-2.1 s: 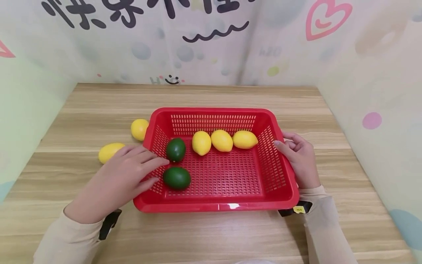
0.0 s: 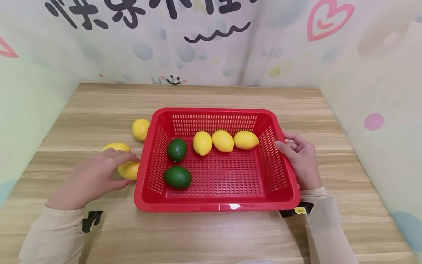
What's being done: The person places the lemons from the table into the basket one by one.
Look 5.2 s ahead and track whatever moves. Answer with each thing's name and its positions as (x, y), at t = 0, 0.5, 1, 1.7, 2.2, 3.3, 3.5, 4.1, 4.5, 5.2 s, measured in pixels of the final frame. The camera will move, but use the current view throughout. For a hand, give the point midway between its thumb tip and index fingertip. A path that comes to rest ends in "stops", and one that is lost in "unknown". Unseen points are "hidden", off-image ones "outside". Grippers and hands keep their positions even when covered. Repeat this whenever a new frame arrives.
yellow lemon: (130, 169) (129, 172) (128, 175) (123, 173) (112, 163) (123, 145) (130, 144) (147, 141) (154, 139) (165, 140)
left hand: (135, 174) (135, 175) (137, 176) (131, 173) (116, 164) (127, 149) (133, 146) (151, 145) (158, 141) (168, 143)

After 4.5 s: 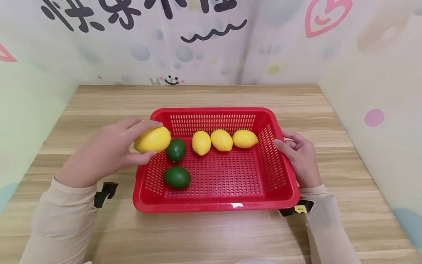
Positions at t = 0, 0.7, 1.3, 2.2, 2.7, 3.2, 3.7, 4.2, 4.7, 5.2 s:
yellow lemon: (152, 140) (163, 140) (173, 141) (182, 139) (194, 141) (203, 147) (207, 151) (209, 155) (210, 158) (210, 164)
left hand: (156, 142) (167, 144) (177, 144) (186, 144) (196, 145) (204, 153) (207, 156) (207, 160) (209, 165) (212, 169)

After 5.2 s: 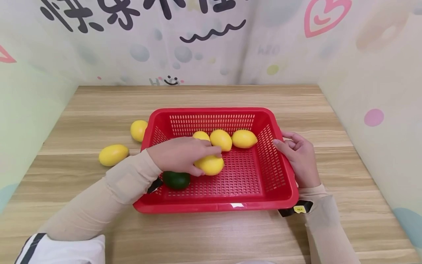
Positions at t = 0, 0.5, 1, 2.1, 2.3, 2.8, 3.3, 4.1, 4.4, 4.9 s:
left hand: (211, 170) (210, 172) (210, 173) (204, 168) (198, 164) (167, 153) (148, 151) (120, 155) (116, 158) (114, 158)

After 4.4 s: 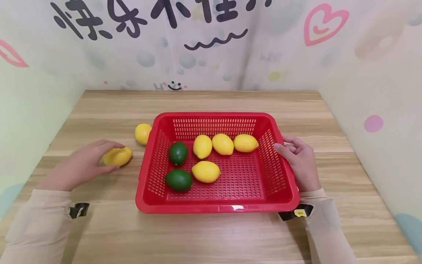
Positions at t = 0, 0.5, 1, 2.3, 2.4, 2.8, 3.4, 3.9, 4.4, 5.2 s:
yellow lemon: (117, 157) (118, 156) (118, 155) (117, 142) (118, 141) (121, 137) (133, 133) (143, 129) (149, 128) (160, 127)
left hand: (122, 159) (120, 159) (120, 157) (119, 144) (120, 143) (122, 139) (134, 135) (144, 131) (150, 131) (162, 130)

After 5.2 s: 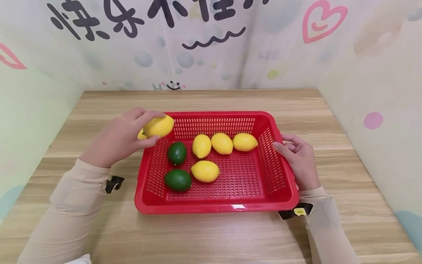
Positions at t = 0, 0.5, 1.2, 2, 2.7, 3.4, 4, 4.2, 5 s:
yellow lemon: (158, 127) (165, 126) (172, 125) (178, 123) (185, 119) (202, 129) (209, 134) (210, 135) (215, 142)
left hand: (161, 130) (168, 129) (175, 129) (180, 126) (188, 122) (205, 134) (212, 139) (213, 140) (217, 147)

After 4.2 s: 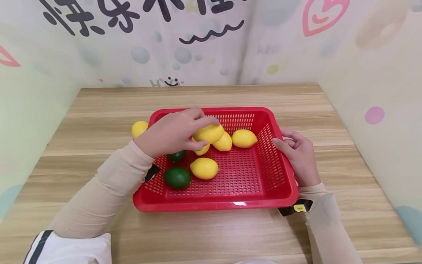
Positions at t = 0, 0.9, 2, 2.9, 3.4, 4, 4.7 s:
yellow lemon: (208, 132) (214, 139) (220, 148) (223, 154) (222, 159) stops
left hand: (211, 137) (216, 144) (222, 152) (225, 160) (223, 163) (222, 165) (222, 162)

